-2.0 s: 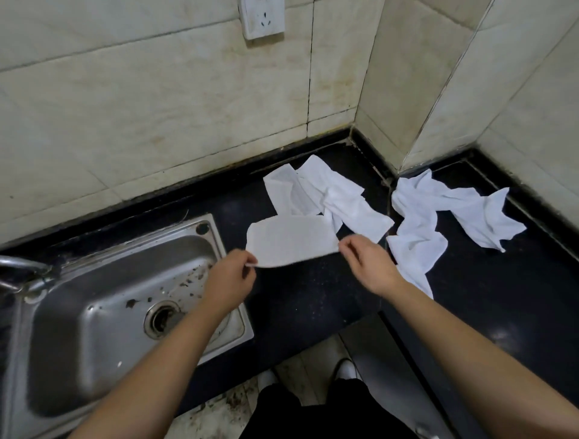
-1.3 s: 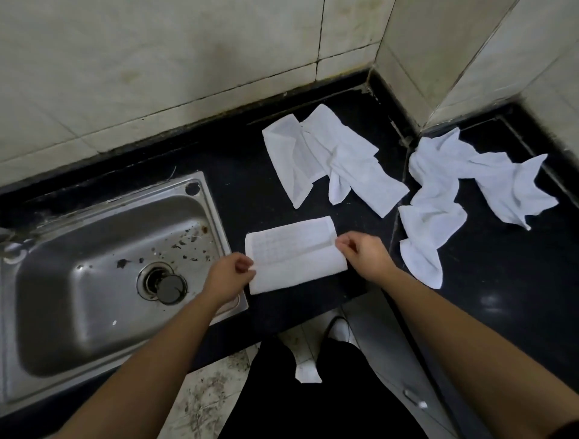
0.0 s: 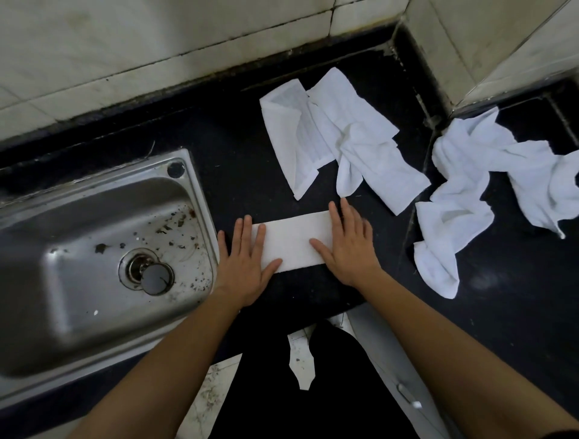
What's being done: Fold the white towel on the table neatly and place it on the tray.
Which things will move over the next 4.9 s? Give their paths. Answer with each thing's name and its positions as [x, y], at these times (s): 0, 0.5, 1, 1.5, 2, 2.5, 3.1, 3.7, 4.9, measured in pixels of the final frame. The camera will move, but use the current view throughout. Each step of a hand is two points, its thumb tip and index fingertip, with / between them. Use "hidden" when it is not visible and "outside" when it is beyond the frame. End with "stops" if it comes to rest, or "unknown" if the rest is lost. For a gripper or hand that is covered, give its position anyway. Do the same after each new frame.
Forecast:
white towel: [295, 242] [297, 241] [270, 247] [261, 250] [264, 248] [269, 247] [299, 246] [488, 362] hidden
left hand: [276, 256]/[258, 224] [300, 260]/[287, 217] [215, 228]/[227, 234] [223, 238]/[225, 237] [247, 264]/[238, 229] [229, 252]/[230, 237] [265, 206]/[284, 223] [471, 324]/[480, 314] unknown
right hand: [315, 238]/[336, 205] [331, 235]/[335, 240] [287, 224]/[293, 208] [284, 242]/[280, 231] [281, 254]/[292, 221] [285, 239]/[281, 243] [326, 242]/[319, 237] [535, 392]/[525, 361] unknown

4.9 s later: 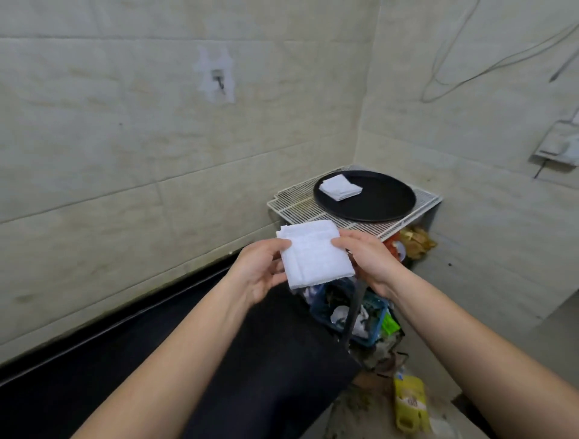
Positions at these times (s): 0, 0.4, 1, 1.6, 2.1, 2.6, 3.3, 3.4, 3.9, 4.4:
white towel: [314, 253] [352, 202] [343, 180] [343, 183] [340, 183] hidden hidden hidden hidden hidden
left hand: [290, 247]/[293, 243] [333, 200]/[333, 198] [331, 183]/[323, 183] [337, 185]/[326, 177] [312, 181]/[295, 177] [173, 333]/[130, 330] unknown
right hand: [334, 243]/[326, 235] [365, 194]/[360, 191] [350, 174]/[345, 172] [347, 180]/[339, 172] [333, 167]/[327, 159] [215, 269]/[197, 253] outside outside unknown

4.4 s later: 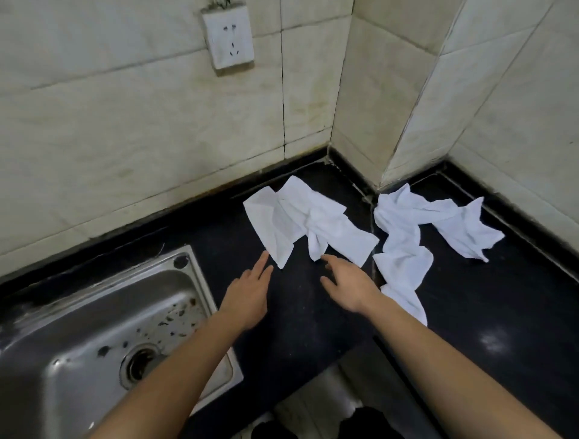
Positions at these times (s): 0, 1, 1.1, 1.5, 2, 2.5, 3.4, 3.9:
white towel: [272, 223] [246, 235] [240, 237] [251, 234] [258, 245] [274, 301] [271, 287] [273, 285]
left hand: [260, 293]/[269, 261] [211, 237]/[210, 238] [202, 233]/[200, 233] [191, 207]/[193, 207] [220, 276]/[220, 268] [240, 349]/[240, 348] [230, 280]/[219, 273] [276, 295]/[263, 270]
right hand: [323, 278]/[324, 255] [282, 232]/[280, 227] [284, 223]/[280, 213] [291, 198]/[283, 193] [304, 246]/[297, 245] [321, 316]/[317, 316] [302, 256]/[308, 255] [302, 275]/[303, 275]

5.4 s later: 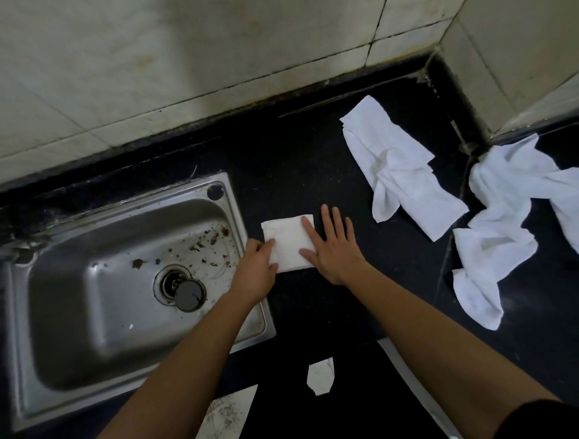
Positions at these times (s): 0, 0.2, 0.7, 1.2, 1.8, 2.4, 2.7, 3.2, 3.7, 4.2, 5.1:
white towel: [289, 243] [290, 243] [305, 239] [292, 220] [419, 285] hidden hidden hidden hidden hidden hidden
left hand: [276, 262]/[269, 236] [277, 257]/[265, 232] [267, 250]/[259, 238] [246, 204]/[273, 219] [396, 260]/[392, 229] unknown
right hand: [304, 249]/[309, 215] [309, 238]/[319, 213] [317, 228]/[314, 227] [312, 210]/[300, 203] [462, 301]/[452, 278] unknown

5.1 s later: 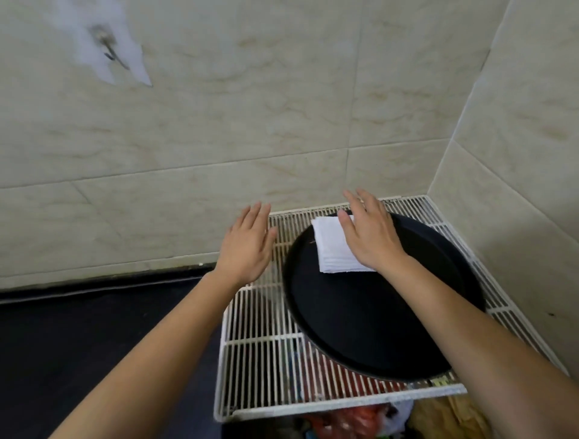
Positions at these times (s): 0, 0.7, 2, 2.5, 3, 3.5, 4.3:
left hand: [274, 227]/[264, 206] outside outside outside outside unknown
right hand: [343, 211]/[347, 191] outside outside outside outside outside outside

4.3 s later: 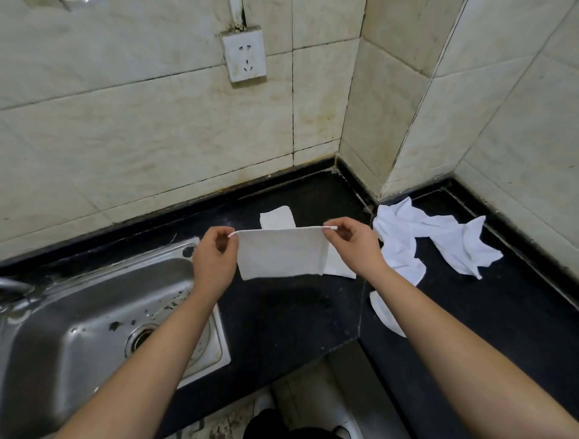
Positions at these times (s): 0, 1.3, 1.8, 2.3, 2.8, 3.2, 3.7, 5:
white towel: [281, 252] [285, 304] [283, 302] [285, 301] [262, 304] [256, 306] [262, 308] [266, 307]
left hand: [235, 235]/[234, 232] [240, 294]/[239, 292] [251, 295]/[244, 285] [284, 316]/[275, 284] [229, 295]/[232, 297] [227, 300]/[230, 301] [245, 308]/[241, 295] [245, 313]/[245, 287]
right hand: [326, 230]/[324, 226] [315, 276]/[318, 277] [310, 277]/[323, 279] [309, 296]/[314, 298] [270, 285]/[273, 279] [242, 320]/[247, 309] [275, 310]/[282, 290] [276, 307]/[288, 284]

